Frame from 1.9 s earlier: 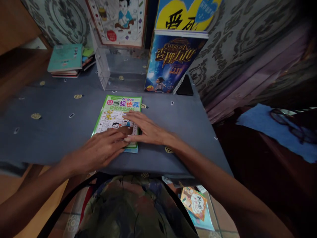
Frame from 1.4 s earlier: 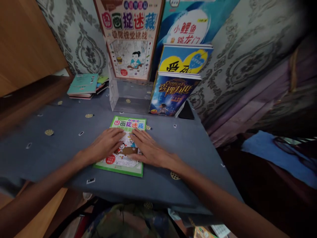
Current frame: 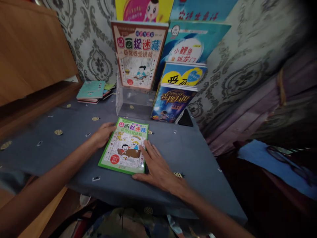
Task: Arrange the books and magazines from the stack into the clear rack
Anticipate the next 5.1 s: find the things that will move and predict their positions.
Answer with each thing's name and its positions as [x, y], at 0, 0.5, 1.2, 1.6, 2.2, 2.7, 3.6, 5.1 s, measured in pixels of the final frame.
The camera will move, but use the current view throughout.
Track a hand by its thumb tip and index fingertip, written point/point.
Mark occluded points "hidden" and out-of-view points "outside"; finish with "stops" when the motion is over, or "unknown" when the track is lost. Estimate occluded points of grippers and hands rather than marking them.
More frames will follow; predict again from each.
green picture puzzle book: [126, 145] [131, 138] [133, 118] [130, 139] [130, 128] [123, 119] [123, 75] [139, 56]
left hand: [119, 127]/[119, 123] [122, 113]/[122, 116] [123, 117]/[121, 112] [121, 137]/[117, 123] [119, 128]/[115, 117] [115, 107]/[109, 94] unknown
right hand: [133, 178]/[138, 144] [146, 145]/[147, 130] [150, 129]/[151, 116] [147, 142]/[150, 126] [149, 137]/[150, 121] [143, 123]/[147, 104] [149, 88]/[147, 64] [161, 52]/[157, 32]

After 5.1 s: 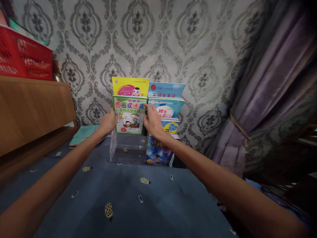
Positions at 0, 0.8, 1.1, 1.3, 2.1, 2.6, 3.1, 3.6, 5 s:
teal and white Journey to the West book: [83, 135] [83, 135] [83, 135] [83, 133] [82, 140] [79, 185] [95, 202] [96, 202] [129, 207]
left hand: [117, 115]/[114, 112] [114, 113]/[114, 111] [96, 135]/[96, 133] [90, 144]/[93, 138] [85, 151]/[88, 149] [91, 201]/[94, 203] [94, 184]/[98, 177] [95, 181]/[95, 172] [105, 196]/[110, 188]
right hand: [146, 115]/[141, 104] [137, 120]/[133, 113] [135, 124]/[131, 116] [135, 127]/[131, 118] [135, 173]/[127, 168] [125, 192]/[117, 188] [121, 206]/[116, 197] [126, 200]/[120, 197] [112, 235]/[103, 223]

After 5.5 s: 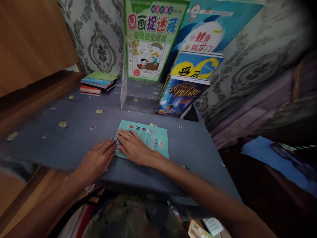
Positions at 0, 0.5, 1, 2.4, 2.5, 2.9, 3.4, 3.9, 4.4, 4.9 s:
teal and white Journey to the West book: [143, 141] [140, 144] [139, 143] [164, 173] [160, 151] [147, 142] [146, 146] stops
left hand: [114, 153]/[118, 146] [116, 153]/[119, 146] [132, 165]/[136, 156] [136, 182]/[140, 173] [132, 141]/[134, 145] [136, 121]/[134, 128] [138, 126]/[141, 122] [138, 127]/[139, 121] [137, 127]/[139, 121] [138, 127]/[139, 125]
right hand: [119, 146]/[115, 138] [149, 142]/[151, 131] [156, 142]/[156, 131] [175, 173]/[170, 154] [176, 162]/[169, 149] [163, 134]/[164, 134] [143, 135]/[140, 125] [158, 132]/[157, 123] [154, 159]/[155, 143] [150, 179]/[150, 162]

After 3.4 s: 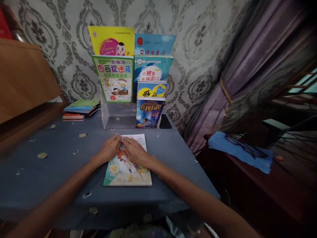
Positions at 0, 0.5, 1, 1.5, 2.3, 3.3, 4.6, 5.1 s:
teal and white Journey to the West book: [128, 159] [128, 159] [128, 159] [125, 159] [114, 156] [119, 154] stops
left hand: [119, 142]/[122, 137] [120, 143]/[121, 137] [119, 143]/[121, 137] [119, 142]/[121, 140] [135, 160]/[130, 159] [109, 160]/[106, 156] [129, 176]/[125, 172] [132, 175]/[130, 165]
right hand: [125, 149]/[121, 141] [138, 144]/[137, 136] [136, 169]/[137, 154] [133, 190]/[132, 172] [142, 175]/[135, 176] [129, 145]/[129, 139] [140, 172]/[134, 167] [145, 167]/[137, 162]

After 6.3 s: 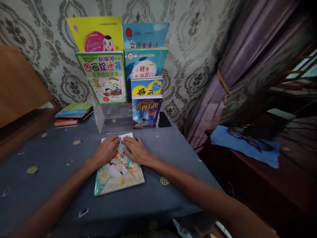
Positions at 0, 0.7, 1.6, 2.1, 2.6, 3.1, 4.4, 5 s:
teal and white Journey to the West book: [119, 163] [118, 155] stops
left hand: [118, 143]/[122, 140] [126, 139]/[132, 135] [125, 140]/[133, 135] [125, 141]/[131, 135] [123, 139]/[128, 134] [115, 139]/[119, 135] [115, 143]/[118, 138] [128, 152]/[134, 146]
right hand: [123, 149]/[120, 142] [130, 143]/[127, 136] [130, 143]/[128, 136] [131, 143]/[129, 135] [130, 141]/[128, 134] [130, 139]/[128, 132] [135, 153]/[130, 143] [135, 154]/[130, 147]

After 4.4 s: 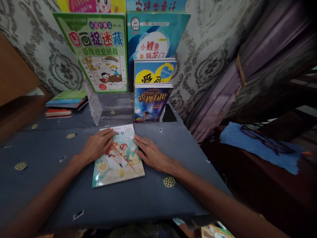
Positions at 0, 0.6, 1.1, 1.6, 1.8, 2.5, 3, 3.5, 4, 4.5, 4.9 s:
left hand: [113, 139]/[116, 133] [128, 151]/[134, 143] [130, 163]/[137, 158] [132, 185]/[141, 176] [131, 189]/[140, 177] [93, 201]/[104, 184] [98, 150]/[102, 142] [100, 148]/[102, 138] [100, 182]/[106, 167] [126, 196]/[136, 183] [135, 168]/[139, 160]
right hand: [136, 151]/[131, 140] [136, 152]/[130, 144] [139, 164]/[131, 158] [144, 184]/[134, 173] [145, 188]/[135, 176] [147, 190]/[133, 177] [148, 189]/[133, 176] [147, 190]/[135, 177] [147, 191]/[133, 177] [148, 191]/[137, 182] [149, 192]/[138, 182]

